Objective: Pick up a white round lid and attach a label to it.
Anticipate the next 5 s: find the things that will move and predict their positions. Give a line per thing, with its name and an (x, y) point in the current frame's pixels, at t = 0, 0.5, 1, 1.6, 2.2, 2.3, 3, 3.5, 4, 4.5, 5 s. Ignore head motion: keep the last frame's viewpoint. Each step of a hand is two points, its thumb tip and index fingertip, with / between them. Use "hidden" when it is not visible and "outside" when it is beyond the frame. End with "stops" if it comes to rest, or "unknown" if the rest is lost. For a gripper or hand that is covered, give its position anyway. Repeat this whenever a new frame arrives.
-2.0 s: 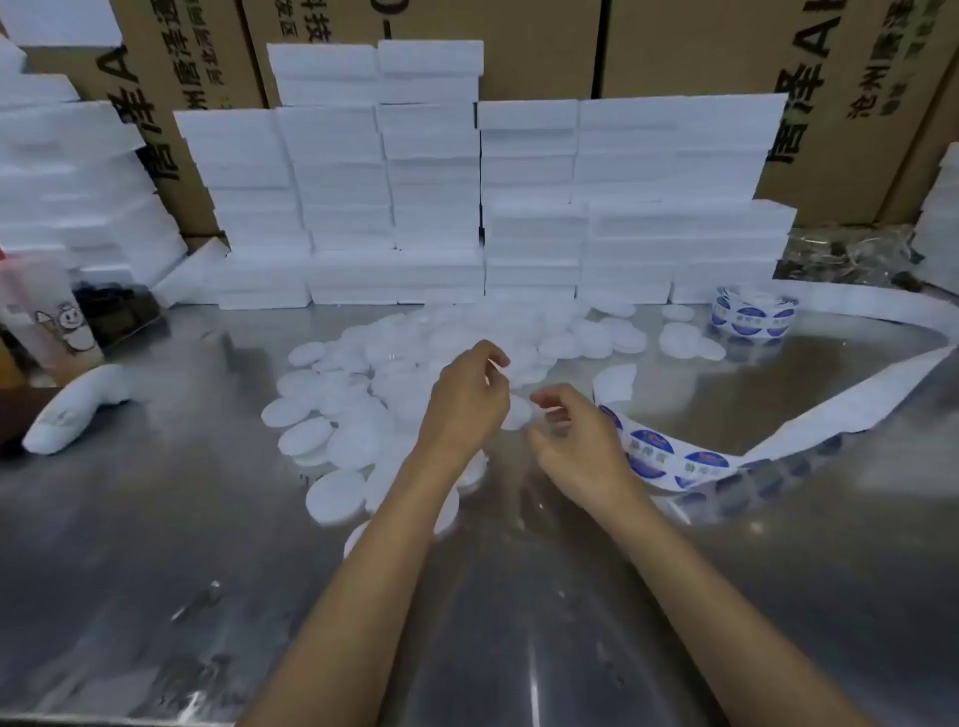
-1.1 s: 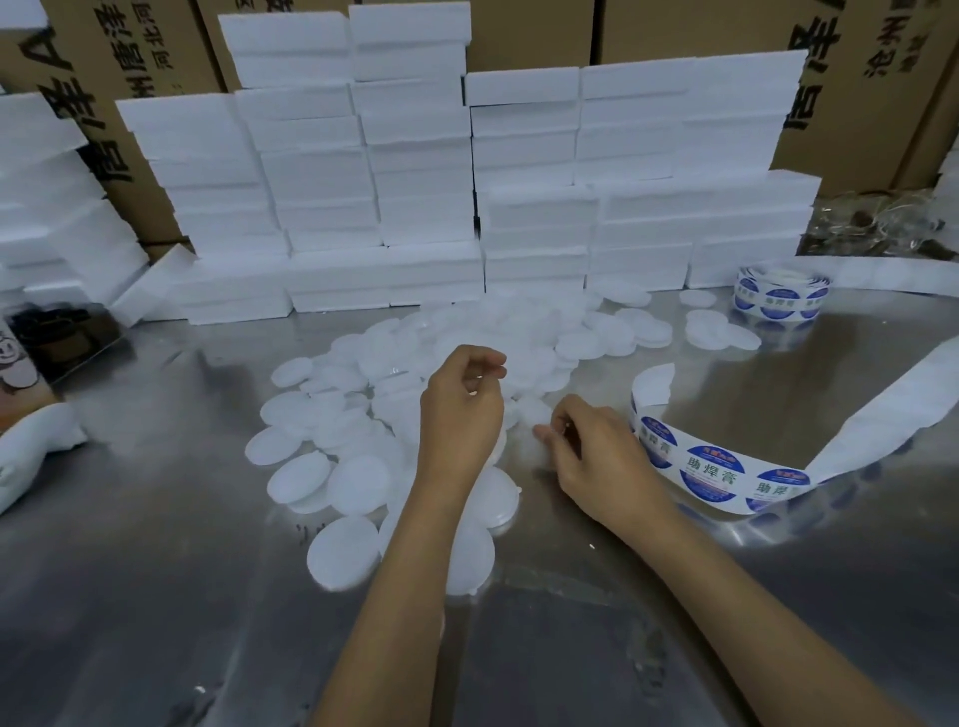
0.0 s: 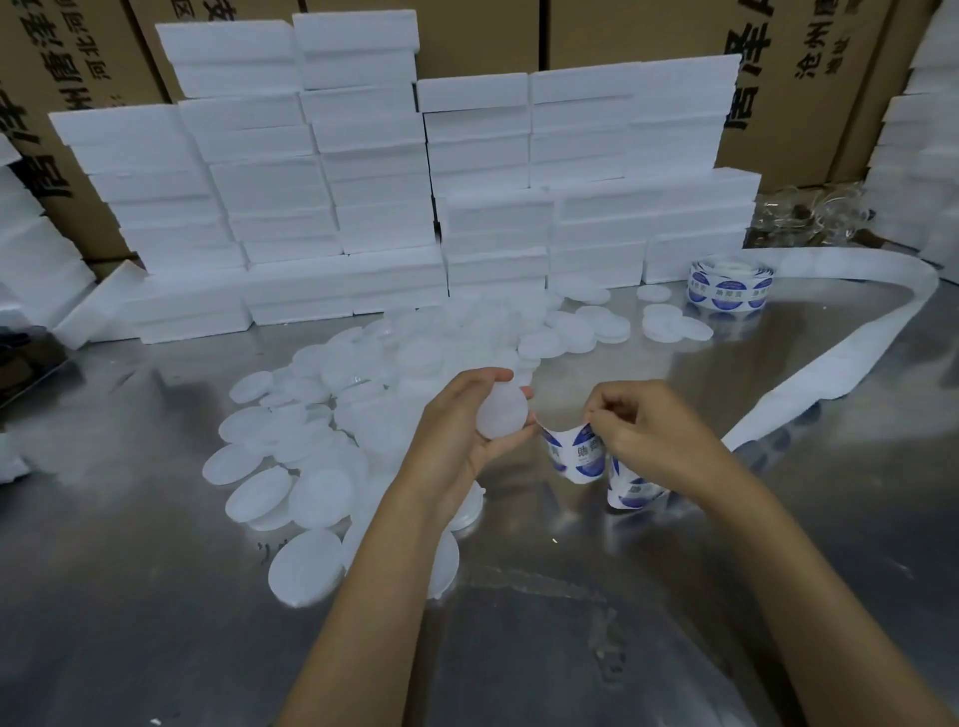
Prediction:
white round lid: (501, 411) hidden hidden hidden (454, 392) (461, 385) (505, 389) (516, 391) (513, 385) (524, 398) (535, 391)
strip of blue labels: (637, 483) (749, 443) (724, 393) (722, 417) (723, 463) stops
round blue and white label: (574, 453) (562, 461) (543, 442) (544, 439) (598, 400) (586, 398) (512, 384) (519, 389) (514, 384) (524, 398) (535, 392)
left hand: (497, 375)/(515, 378) (565, 417)/(579, 442) (535, 418)/(553, 428) (537, 425)/(554, 434) (445, 382)/(459, 361) (454, 377)/(469, 353) (499, 363)/(516, 355) (507, 367)/(523, 354) (508, 378)/(521, 350) (519, 378)/(517, 365) (538, 399)/(528, 366)
right hand: (600, 417)/(590, 436) (590, 405)/(588, 390) (536, 441)/(548, 428) (552, 435)/(555, 431) (606, 392)/(616, 387) (584, 398)/(600, 388) (508, 384)/(518, 372) (508, 384)/(523, 377) (509, 383)/(557, 388) (545, 373)/(554, 410) (557, 375)/(558, 407)

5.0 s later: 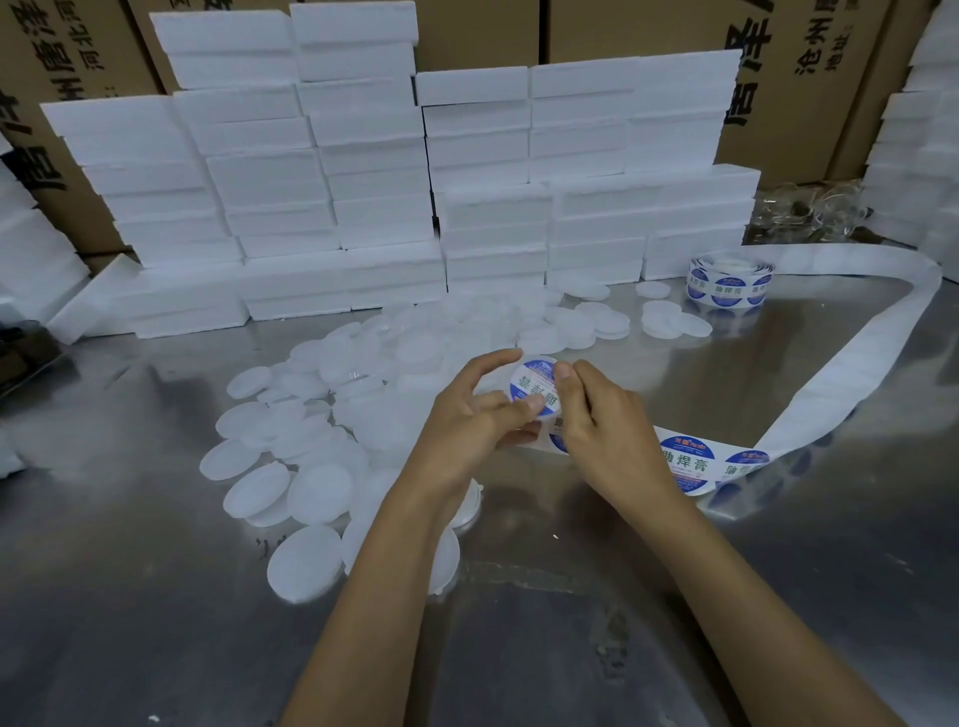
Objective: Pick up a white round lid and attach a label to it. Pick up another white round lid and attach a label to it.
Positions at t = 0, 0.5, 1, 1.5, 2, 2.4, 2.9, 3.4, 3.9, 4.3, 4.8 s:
white round lid: (536, 387) (522, 399) (528, 407) (570, 394) (835, 334) (796, 380) (772, 385) stops
white round lid: hidden hidden hidden hidden hidden hidden (461, 414) (465, 418) (482, 396) (486, 402) (523, 417)
strip of blue labels: (719, 462) (719, 462) (719, 462) (719, 462) (719, 462) (719, 462) (719, 462) (719, 462) (719, 462) (698, 452) (689, 482)
round blue and white label: (536, 387) (522, 399) (528, 407) (569, 394) (835, 334) (796, 378) (771, 382) stops
round blue and white label: (629, 384) (629, 384) (629, 384) (629, 384) (629, 384) (629, 384) (629, 384) (629, 384) (629, 384) (625, 394) (565, 452)
left hand: (539, 394)/(529, 362) (506, 359)/(507, 375) (516, 363)/(512, 372) (548, 406)/(539, 340) (522, 389)/(523, 355) (484, 388)/(499, 363) (402, 389)/(420, 362) (383, 386)/(400, 363) (475, 372)/(483, 356) (497, 397)/(499, 364) (567, 436)/(549, 389)
right hand: (559, 370)/(560, 402) (531, 382)/(558, 424) (519, 380)/(562, 429) (567, 365)/(565, 412) (788, 341)/(753, 341) (767, 372)/(758, 372) (493, 440)/(480, 422) (477, 414)/(487, 426) (497, 411)/(490, 396) (634, 403)/(642, 399) (581, 434)/(564, 433)

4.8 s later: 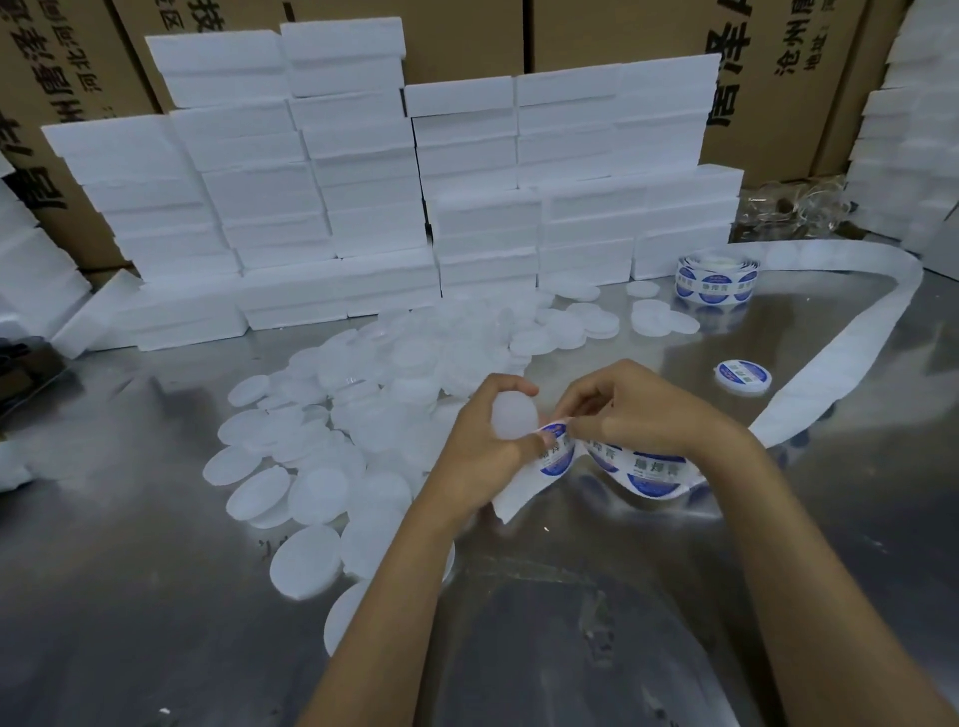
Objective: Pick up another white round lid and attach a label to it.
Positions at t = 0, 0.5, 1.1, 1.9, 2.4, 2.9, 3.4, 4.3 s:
white round lid: (512, 415) (486, 413) (500, 413) (531, 435) (494, 404) (520, 405) (512, 395) (530, 403)
strip of blue labels: (667, 471) (701, 404) (716, 347) (713, 396) (719, 435) stops
round blue and white label: (556, 448) (528, 431) (542, 439) (571, 434) (523, 399) (523, 404) (512, 393) (530, 403)
left hand: (555, 432)/(537, 387) (514, 425)/(512, 391) (531, 419)/(532, 401) (581, 465)/(571, 442) (449, 363)/(512, 371) (468, 356)/(534, 372) (462, 357)/(519, 366) (504, 361)/(551, 370)
right hand: (568, 430)/(552, 429) (578, 408)/(562, 407) (542, 431)/(550, 420) (576, 418)/(587, 425) (511, 401)/(532, 383) (508, 406)/(531, 386) (487, 412)/(549, 402) (546, 368)/(565, 434)

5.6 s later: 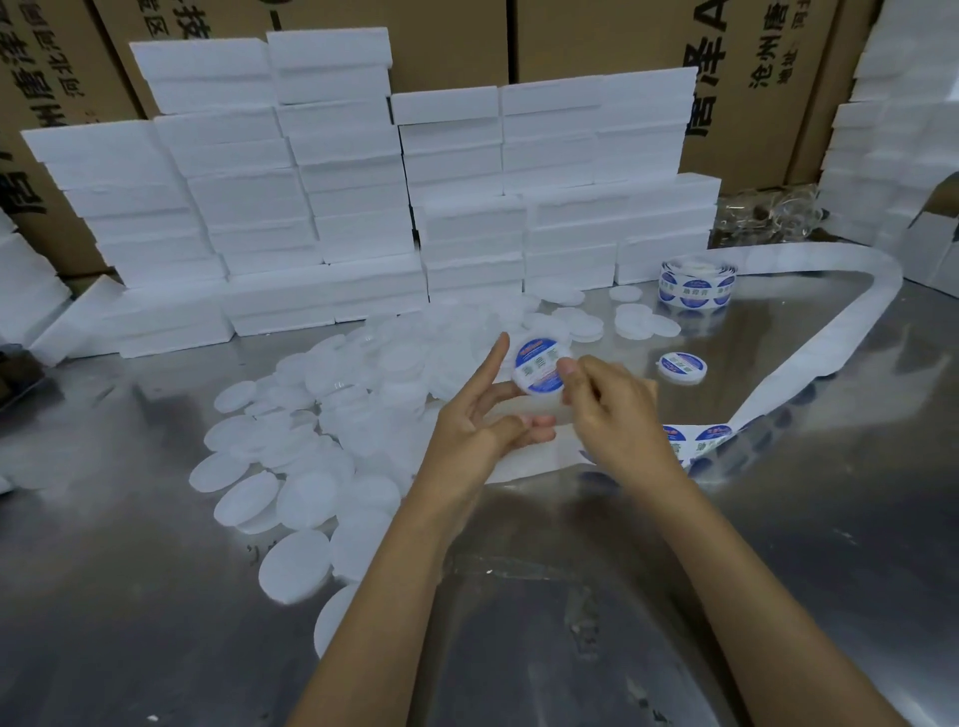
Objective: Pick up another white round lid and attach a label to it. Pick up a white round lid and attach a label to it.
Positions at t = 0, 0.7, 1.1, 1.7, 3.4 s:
white round lid: (541, 366) (686, 390) stops
white round lid: hidden (457, 500) (433, 501) (464, 428) (486, 416)
round blue and white label: (541, 366) (686, 387) stops
round blue and white label: hidden (601, 428) (601, 428) (601, 428) (551, 436)
left hand: (530, 414)/(511, 337) (462, 394)/(480, 372) (370, 393)/(386, 373) (416, 383)/(432, 372) (526, 413)/(503, 379)
right hand: (567, 362)/(568, 400) (716, 355)/(720, 387) (450, 521)/(431, 496) (486, 419)/(481, 424) (548, 428)/(542, 424)

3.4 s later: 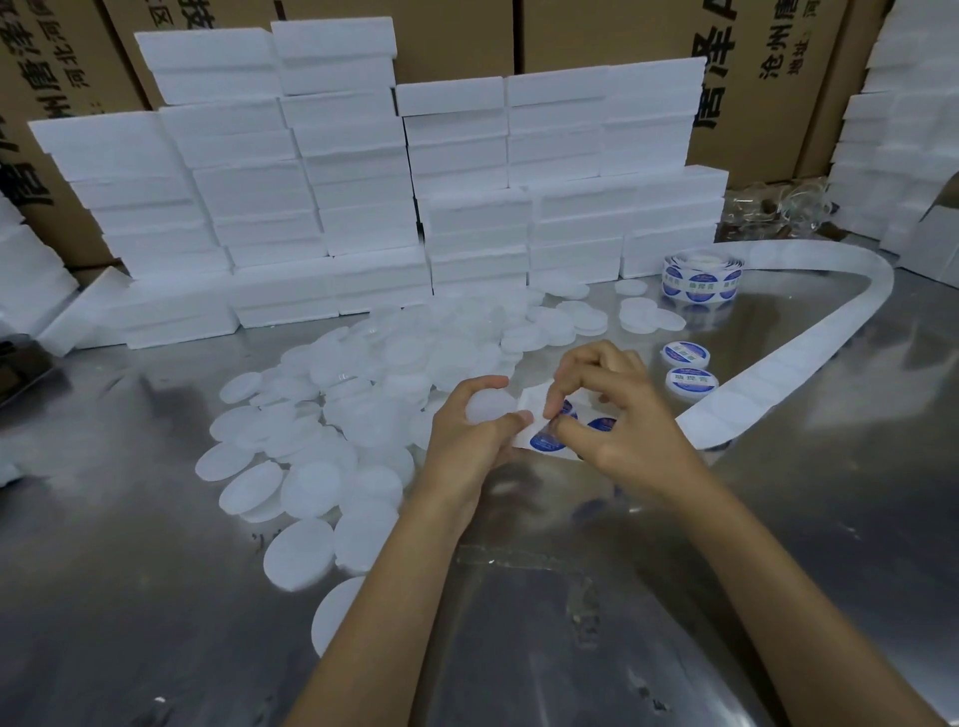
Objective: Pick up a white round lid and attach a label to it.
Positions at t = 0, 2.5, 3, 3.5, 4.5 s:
white round lid: (490, 408) (538, 381) (537, 389) (546, 380) (668, 377)
white round lid: hidden hidden hidden (569, 432) (525, 414)
round blue and white label: (554, 427) (539, 381) (537, 389) (546, 380) (668, 375)
right hand: (552, 419)/(545, 415) (559, 357)/(559, 394) (561, 369)/(540, 398) (562, 360)/(577, 413) (504, 428)/(529, 380)

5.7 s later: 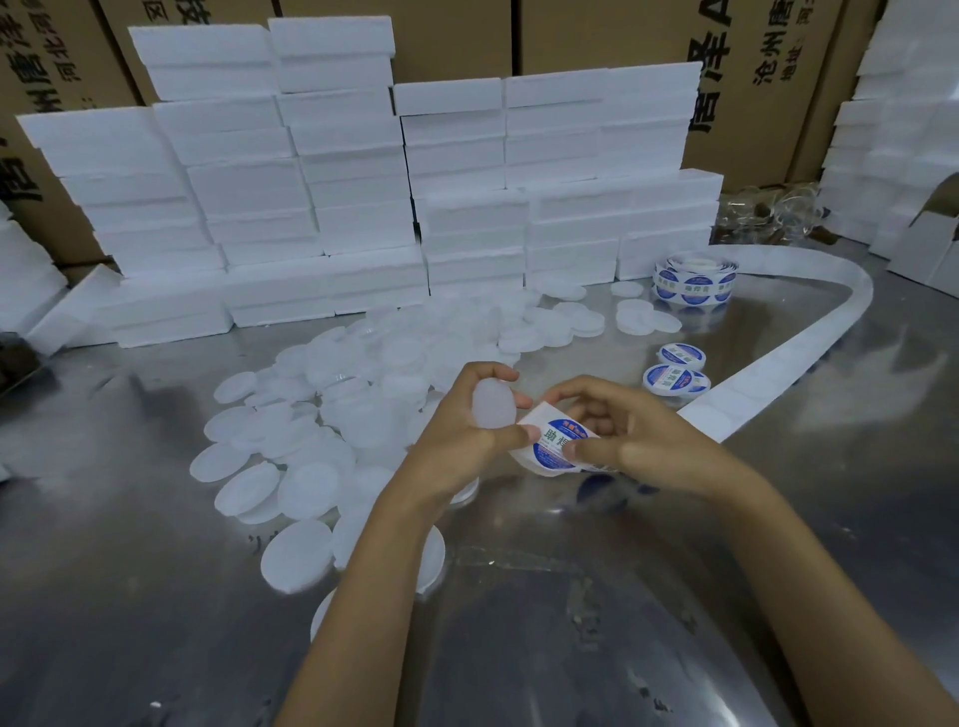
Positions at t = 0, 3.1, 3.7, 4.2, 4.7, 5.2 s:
white round lid: (493, 403) hidden (518, 382) (516, 370) (667, 371) (651, 374)
strip of blue labels: (722, 409) (718, 443) stops
round blue and white label: (560, 444) hidden (518, 382) (516, 370) (667, 369) (651, 372)

